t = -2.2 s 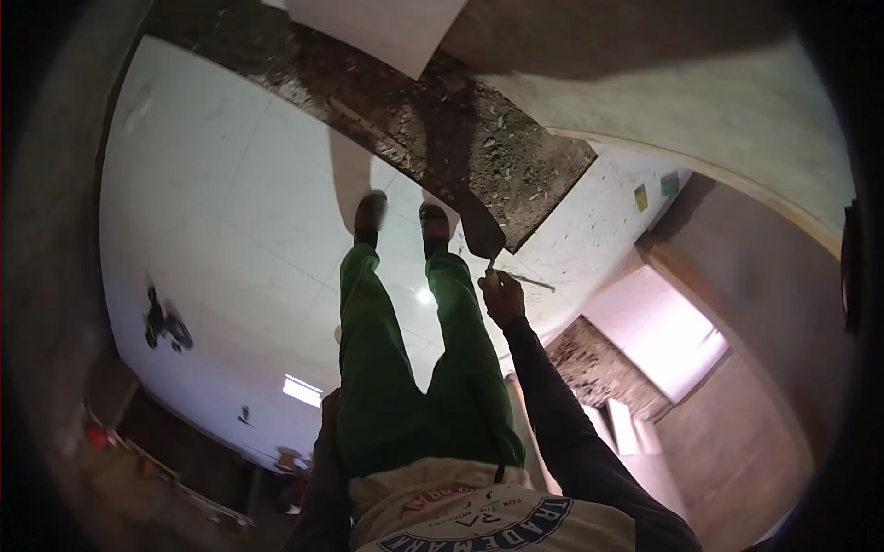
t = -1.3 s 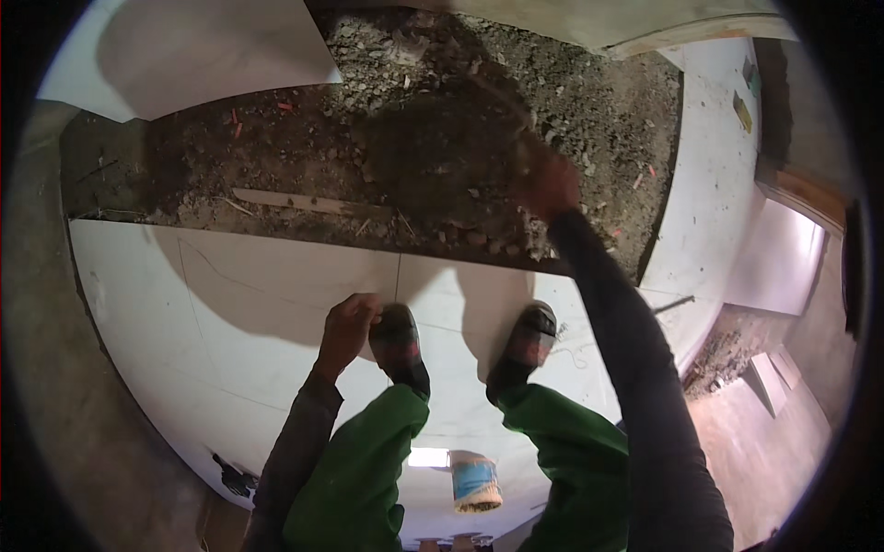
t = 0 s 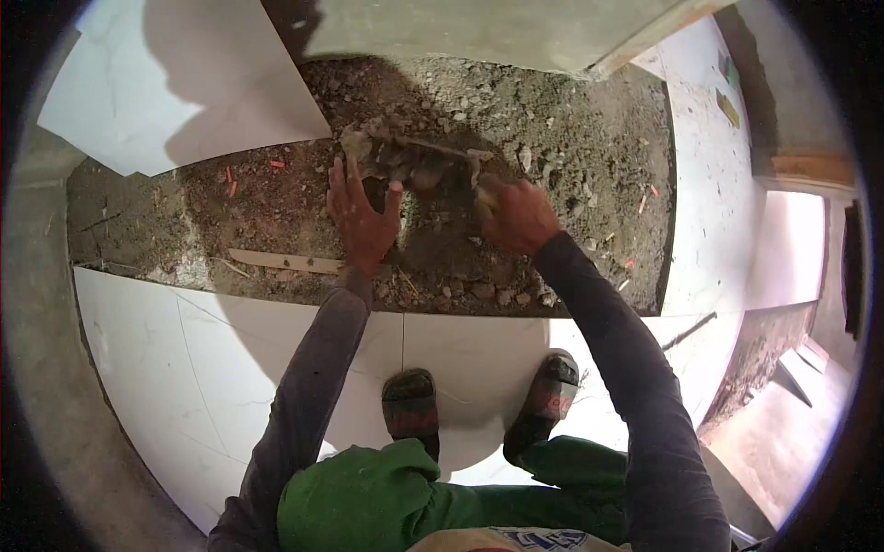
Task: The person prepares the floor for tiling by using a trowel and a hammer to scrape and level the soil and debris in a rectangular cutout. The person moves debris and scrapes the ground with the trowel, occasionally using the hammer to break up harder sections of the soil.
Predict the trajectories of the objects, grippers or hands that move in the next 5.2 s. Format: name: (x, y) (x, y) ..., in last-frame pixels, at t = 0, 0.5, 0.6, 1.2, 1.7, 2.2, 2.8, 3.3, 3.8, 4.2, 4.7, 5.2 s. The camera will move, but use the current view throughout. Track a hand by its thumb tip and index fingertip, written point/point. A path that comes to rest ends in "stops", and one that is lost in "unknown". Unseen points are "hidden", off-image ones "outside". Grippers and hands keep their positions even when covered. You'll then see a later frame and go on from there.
metal trowel with wooden handle: (447, 156) (474, 160) (551, 145) (587, 143) (494, 160) (626, 203) (658, 206) (652, 187) (657, 244) (662, 130) (633, 95) (640, 133)
left hand: (396, 187)/(354, 155) (408, 201)/(364, 163) (390, 204)/(346, 170) (401, 207)/(362, 175) (395, 208)/(360, 178) (389, 207)/(359, 175) (325, 276)/(304, 245) (349, 272)/(330, 234) (333, 267)/(325, 237) (309, 289)/(304, 265) (297, 308)/(291, 293) (297, 299)/(296, 285)
right hand: (490, 197)/(498, 188) (494, 216)/(504, 198) (534, 208)/(547, 193) (562, 197)/(573, 194) (517, 200)/(524, 187) (634, 276)/(635, 260) (637, 235)/(636, 240) (628, 224)/(628, 229) (633, 291)/(634, 291) (653, 165)/(658, 162) (641, 135)/(642, 134) (649, 178)/(646, 164)

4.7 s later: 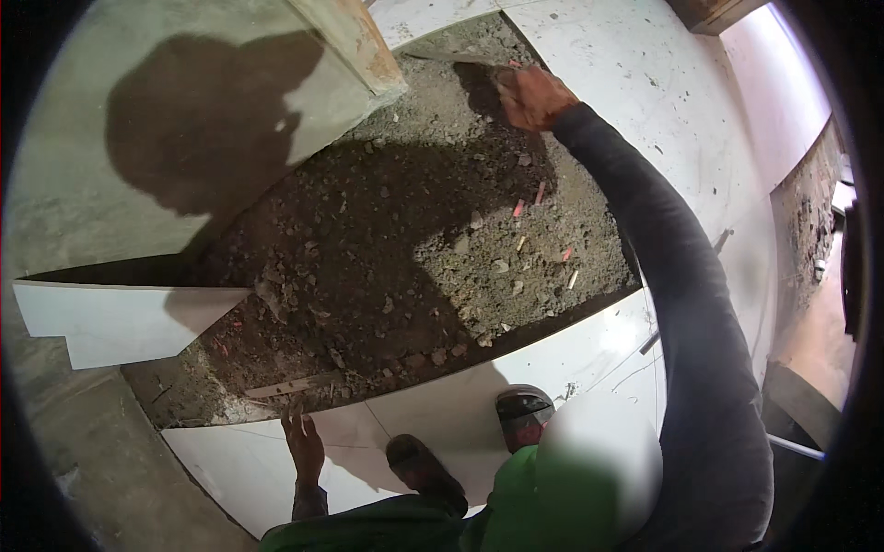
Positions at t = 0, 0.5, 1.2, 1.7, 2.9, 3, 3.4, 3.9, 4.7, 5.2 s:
metal trowel with wooden handle: (470, 61) (508, 92) (525, 59) (502, 59) (505, 73) (501, 45) (472, 45) (455, 43) (466, 74) (436, 144)
left hand: (305, 417)/(300, 406) (304, 409)/(302, 398) (305, 412)/(304, 403) (302, 421)/(303, 414) (305, 420)/(306, 411) (305, 422)/(305, 413) (307, 431)/(309, 422) (309, 418)/(310, 410) (305, 418)/(299, 407) (302, 420)/(299, 410)
right hand: (508, 95)/(512, 91) (547, 135)/(542, 117) (529, 106)/(539, 111) (524, 106)/(533, 106) (502, 151)/(508, 142) (492, 128)/(497, 125) (458, 104)/(468, 126) (461, 108)/(475, 116) (467, 97)/(490, 123) (458, 194)/(481, 191)

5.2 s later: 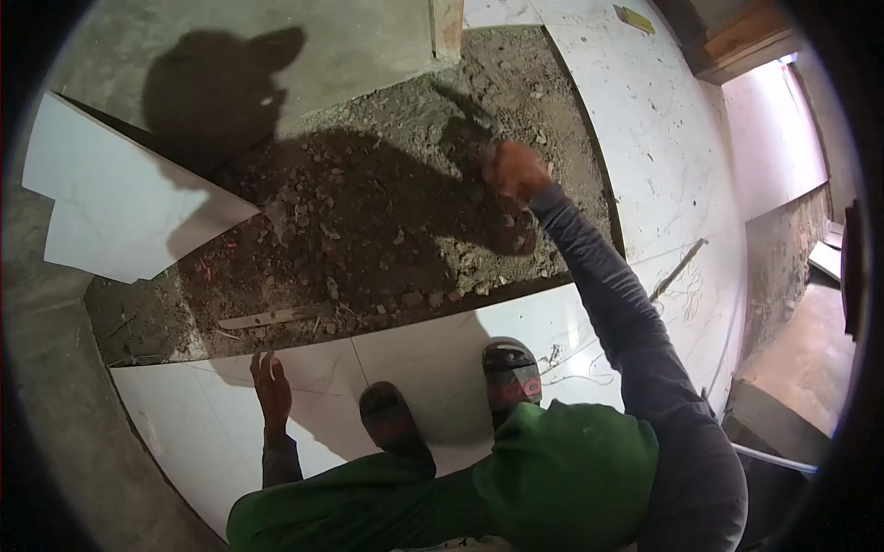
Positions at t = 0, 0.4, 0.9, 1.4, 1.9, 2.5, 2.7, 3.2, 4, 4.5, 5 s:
metal trowel with wooden handle: (472, 113) (492, 102) (463, 124) (555, 55) (487, 75) (502, 87) (490, 101) (516, 111) (500, 187) stops
left hand: (273, 360)/(270, 352) (275, 359)/(273, 351) (272, 365)/(269, 357) (270, 369)/(268, 362) (269, 373)/(270, 365) (273, 364)/(269, 357) (274, 366)/(270, 360) (275, 360)/(272, 353) (389, 226)/(386, 204) (480, 112)/(471, 87) (469, 113)/(465, 94)
right hand: (483, 157)/(500, 162) (497, 158)/(511, 165) (481, 173)/(498, 170) (540, 78)/(521, 90) (486, 87)/(477, 112) (490, 103)/(484, 127) (502, 117)/(490, 142) (506, 134)/(497, 169) (551, 189)/(553, 208) (562, 139)/(570, 138) (513, 46)/(514, 45)

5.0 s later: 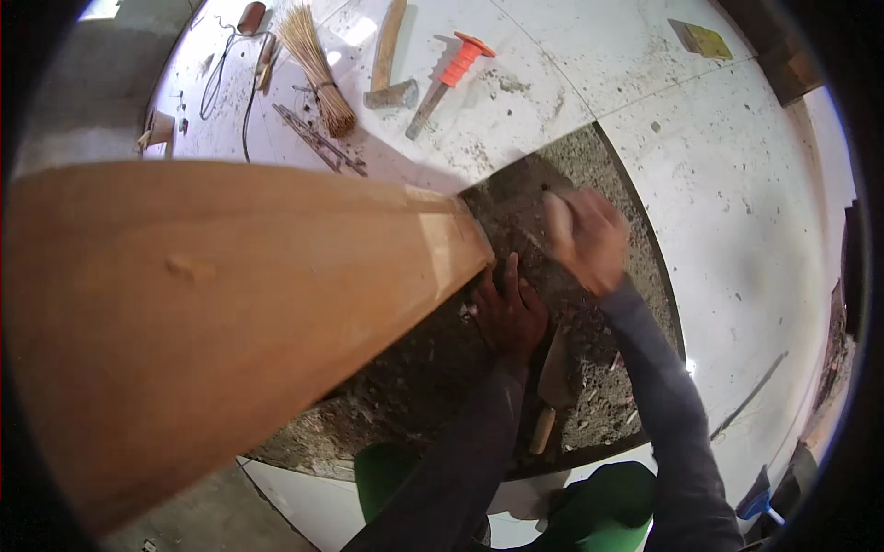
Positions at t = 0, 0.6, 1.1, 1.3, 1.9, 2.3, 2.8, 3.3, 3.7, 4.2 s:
hatchet-style hammer with wooden handle: (387, 58) (388, 45) (609, 306) (592, 379) (571, 365) (522, 346) (562, 281) (544, 283) (539, 280) (520, 277)
left hand: (520, 283)/(511, 256) (524, 285)/(516, 259) (521, 276)/(512, 250) (525, 272)/(516, 246) (427, 411)/(426, 394) (374, 476)/(374, 465) (377, 494)/(376, 484) (376, 500)/(376, 491) stops
right hand: (557, 200)/(558, 197) (392, 120)/(384, 108) (561, 380)/(575, 353) (544, 417)/(556, 404) (623, 383)/(620, 368) (548, 405)/(556, 375) (575, 335)/(587, 304) (587, 315)/(597, 294) (574, 311)/(587, 283) (563, 315)/(576, 279)

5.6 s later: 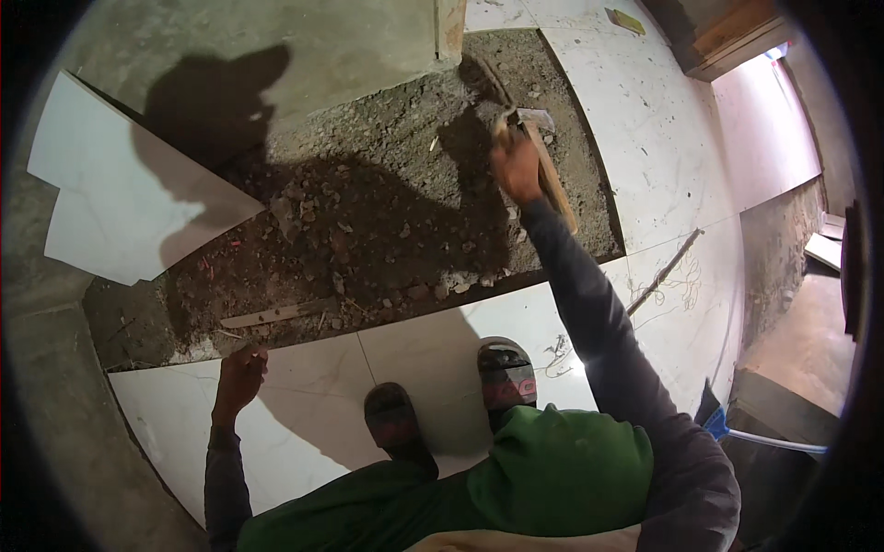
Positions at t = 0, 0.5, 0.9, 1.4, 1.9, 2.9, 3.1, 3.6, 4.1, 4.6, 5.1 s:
metal trowel with wooden handle: (497, 91) (466, 109) (399, 143) (368, 205) (339, 213) (522, 171) (393, 246) (527, 126) (643, 216) (670, 272) (553, 73)
hatchet-style hammer with wooden handle: (547, 164) (547, 164) (547, 164) (547, 164) (547, 164) (547, 164) (547, 164) (548, 164) (635, 228) (657, 300) (660, 284)
left hand: (262, 356)/(267, 358) (264, 355)/(270, 357) (282, 332)/(285, 330) (263, 319)/(268, 320) (288, 309)/(290, 299) (315, 308)/(307, 295) (255, 316)/(249, 304) (279, 333)/(267, 315) (288, 325)/(280, 308) (296, 334)/(290, 319) (285, 358)/(279, 344)
right hand: (486, 144)/(493, 143) (461, 177)/(464, 167) (410, 196)/(416, 191) (390, 246)/(397, 234) (377, 261)/(375, 240) (513, 233)/(523, 227) (425, 283)/(438, 266) (533, 198)/(544, 175) (624, 280)/(633, 276) (642, 318)/(651, 318) (555, 120)/(564, 122)

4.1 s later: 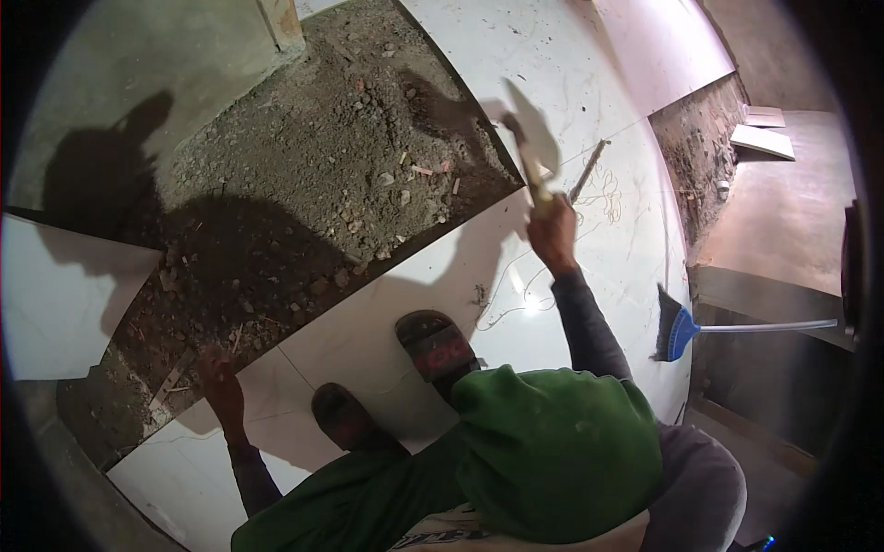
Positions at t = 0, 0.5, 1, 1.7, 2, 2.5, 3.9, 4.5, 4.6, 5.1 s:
metal trowel with wooden handle: (536, 141) (582, 189) (408, 27) (374, 63) (385, 37) (385, 29) (416, 47) (390, 29) (390, 19) (400, 39)
hatchet-style hammer with wooden handle: (525, 155) (572, 222) (568, 205) (558, 169) stops
left hand: (222, 361)/(210, 347) (231, 366)/(222, 353) (233, 393)/(223, 382) (223, 395)/(214, 384) (225, 401)/(215, 392) stops
right hand: (532, 210)/(541, 204) (565, 243)/(575, 240) (418, 72)/(430, 72) (405, 93)/(406, 95) (396, 62)/(406, 78) (394, 55)/(418, 81) (418, 74)/(433, 107) (393, 52)/(410, 77) (391, 47)/(407, 71) (398, 72)/(411, 90)

